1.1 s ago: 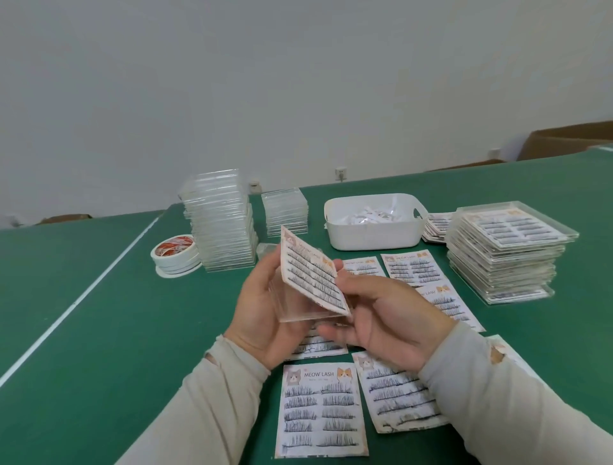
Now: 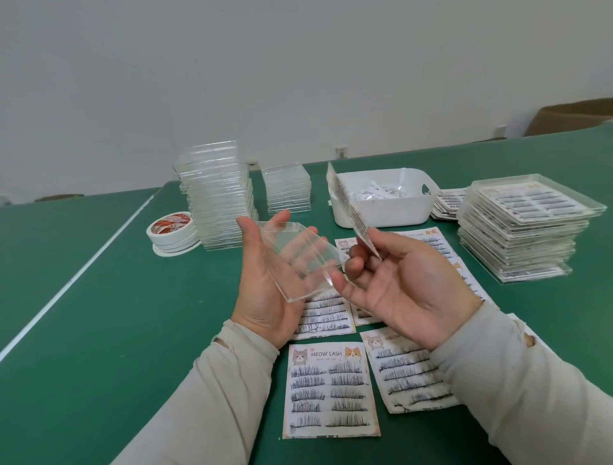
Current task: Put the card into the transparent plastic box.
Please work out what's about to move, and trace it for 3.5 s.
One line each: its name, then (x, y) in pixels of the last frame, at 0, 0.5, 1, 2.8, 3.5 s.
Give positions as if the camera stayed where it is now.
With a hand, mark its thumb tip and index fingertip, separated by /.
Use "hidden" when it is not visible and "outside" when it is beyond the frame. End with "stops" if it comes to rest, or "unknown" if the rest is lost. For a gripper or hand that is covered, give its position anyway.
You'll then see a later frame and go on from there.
white eyelash card: (351, 211) (380, 167) (315, 256) (298, 280) (485, 161)
transparent hinged plastic box: (300, 260) (312, 270) (306, 258) (296, 264) (484, 160)
left hand: (248, 218)/(297, 216) (279, 220)/(326, 248) (260, 224)/(337, 234) (237, 218)/(311, 233) (270, 222)/(305, 221)
right hand: (360, 231)/(352, 242) (405, 192)/(393, 192) (347, 258)/(345, 219) (361, 258)/(357, 285) (471, 195)/(497, 165)

